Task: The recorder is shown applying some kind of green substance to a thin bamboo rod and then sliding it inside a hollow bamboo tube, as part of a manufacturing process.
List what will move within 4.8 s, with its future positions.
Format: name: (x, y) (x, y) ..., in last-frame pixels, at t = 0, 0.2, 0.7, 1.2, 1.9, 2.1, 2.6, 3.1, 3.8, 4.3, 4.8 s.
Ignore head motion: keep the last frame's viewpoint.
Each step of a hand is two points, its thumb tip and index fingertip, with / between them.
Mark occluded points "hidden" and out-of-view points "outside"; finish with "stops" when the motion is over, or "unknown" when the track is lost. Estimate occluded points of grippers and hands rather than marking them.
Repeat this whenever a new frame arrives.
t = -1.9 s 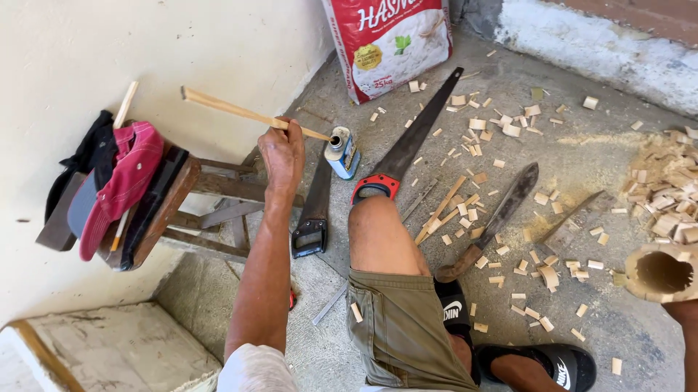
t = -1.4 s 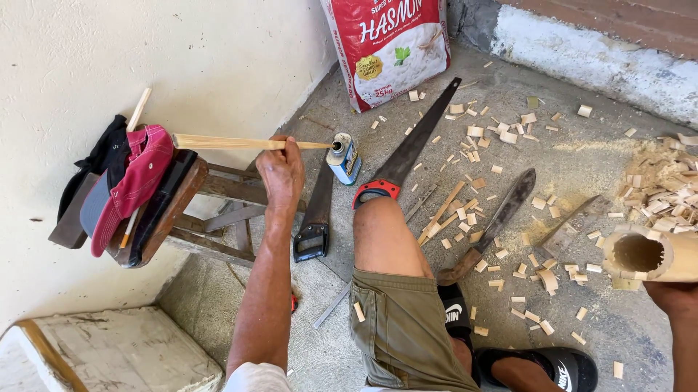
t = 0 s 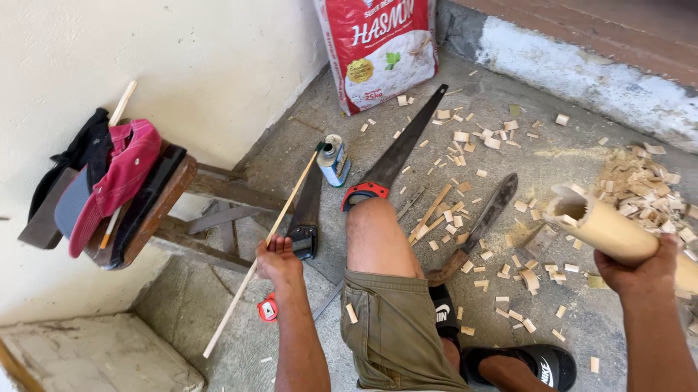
thin bamboo rod with green swab tip: (265, 246) (278, 219) (405, 233) (605, 325) (651, 363) (651, 366) (655, 338) (637, 342) (635, 322) (494, 267) (547, 305)
hollow bamboo tube with notched ends: (624, 237) (621, 243) (668, 259) (694, 296) outside outside outside outside outside outside outside
left hand: (257, 239)/(266, 238) (264, 225)/(272, 224) (421, 227)/(428, 220) (695, 318)/(688, 309) outside outside outside outside outside (487, 260)/(494, 253) (560, 302)/(568, 295)
right hand: (675, 237)/(635, 224) (671, 240)/(635, 229) outside/(676, 240) outside outside outside outside outside outside outside outside

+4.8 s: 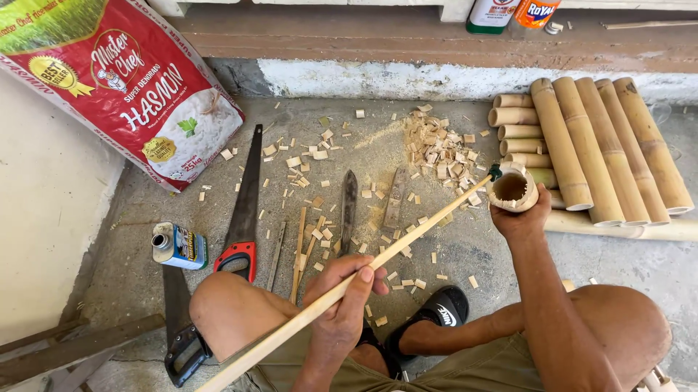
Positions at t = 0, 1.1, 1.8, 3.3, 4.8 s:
thin bamboo rod with green swab tip: (358, 278) (358, 284) (355, 272) (24, 240) (45, 279)
left hand: (363, 270)/(368, 261) (354, 285)/(358, 274) (358, 271)/(364, 263) (72, 229)/(80, 235) (82, 250)/(87, 254)

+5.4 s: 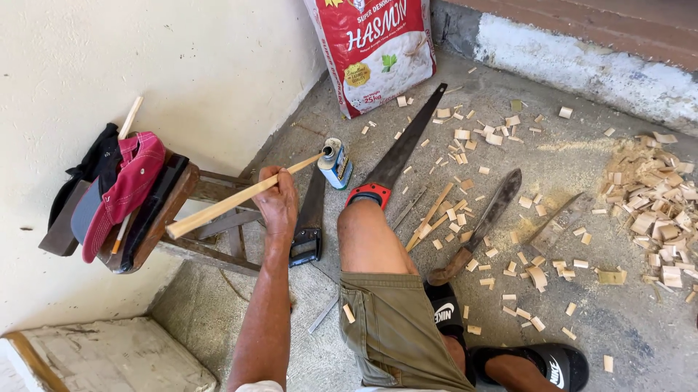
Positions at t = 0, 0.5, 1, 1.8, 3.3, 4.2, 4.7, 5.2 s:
thin bamboo rod with green swab tip: (260, 187) (254, 238) (305, 210) (512, 263) (559, 334) (485, 270) (483, 263) (515, 260)
hollow bamboo tube with notched ends: hidden (694, 264) outside outside outside outside outside outside
left hand: (284, 171)/(287, 174) (261, 221)/(260, 221) (285, 219)/(292, 217) (519, 260)/(521, 251) (545, 336)/(552, 324) (475, 268)/(483, 260) (475, 262)/(483, 256) (512, 256)/(520, 249)

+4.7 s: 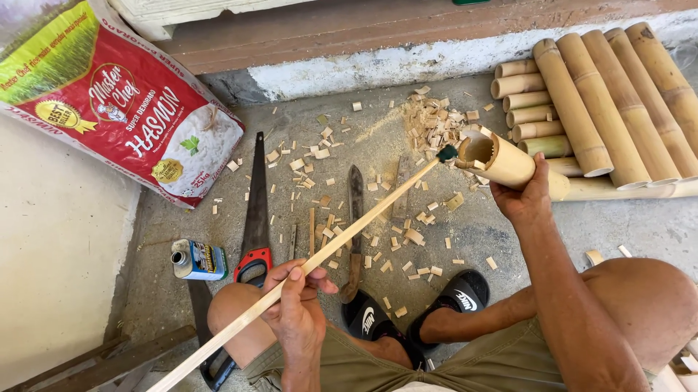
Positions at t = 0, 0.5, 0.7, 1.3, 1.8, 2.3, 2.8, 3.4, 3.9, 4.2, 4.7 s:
thin bamboo rod with green swab tip: (303, 269) (315, 253) (304, 254) (303, 255) (326, 262) (319, 264) (290, 283) (363, 278) (366, 280) (365, 284) (375, 287)
hollow bamboo tube with notched ends: (513, 167) (508, 168) (507, 169) (505, 169) (501, 173) (495, 173) (490, 179) (492, 183) (492, 184) (494, 181) (502, 181)
left hand: (295, 273)/(300, 263) (310, 251)/(314, 242) (301, 255)/(304, 246) (298, 255)/(302, 248) (341, 253)/(342, 242) (334, 256)/(336, 242) (307, 276)/(308, 262) (389, 264)/(390, 255) (395, 258)/(395, 251) (397, 261)/(393, 255) (402, 267)/(403, 268)
right hand: (544, 152)/(518, 155) (539, 154)/(513, 157) (536, 154)/(512, 158) (536, 153)/(510, 154) (528, 153)/(504, 157) (519, 155)/(496, 159) (511, 155)/(489, 160) (508, 156)/(489, 161) (505, 156)/(487, 162) (508, 155)/(491, 157) (516, 156)/(488, 161)

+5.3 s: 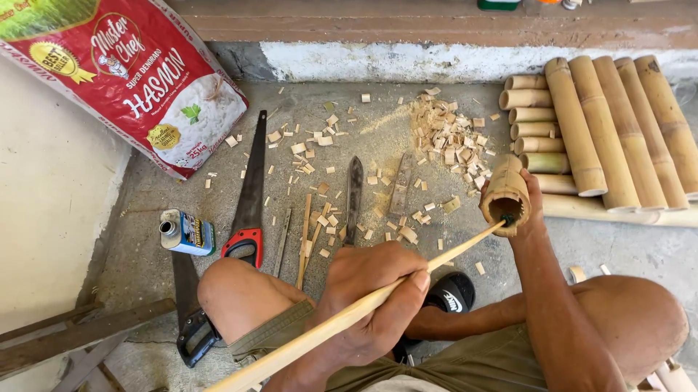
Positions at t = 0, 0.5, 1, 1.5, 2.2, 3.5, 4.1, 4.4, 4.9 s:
thin bamboo rod with green swab tip: (393, 290) (453, 270) (416, 272) (445, 255) (419, 272) (388, 278) (436, 260) (325, 265) (318, 280)
hollow bamboo tube with notched ends: (506, 193) (500, 193) (500, 194) (493, 198) (495, 195) (505, 191) (492, 193) (504, 192) (515, 194)
left hand: (427, 268)/(425, 274) (479, 240)/(477, 234) (448, 248)/(447, 260) (474, 232)/(473, 230) (459, 245)/(457, 254) (421, 263)/(422, 264) (466, 240)/(462, 236) (360, 255)/(369, 252) (328, 273)/(335, 264)
right hand: (525, 169)/(495, 173) (518, 169)/(491, 172) (515, 169)/(485, 172) (511, 174)/(485, 176) (511, 170)/(483, 173) (520, 169)/(487, 171) (511, 168)/(484, 170) (526, 171)/(491, 172) (525, 170)/(506, 171)

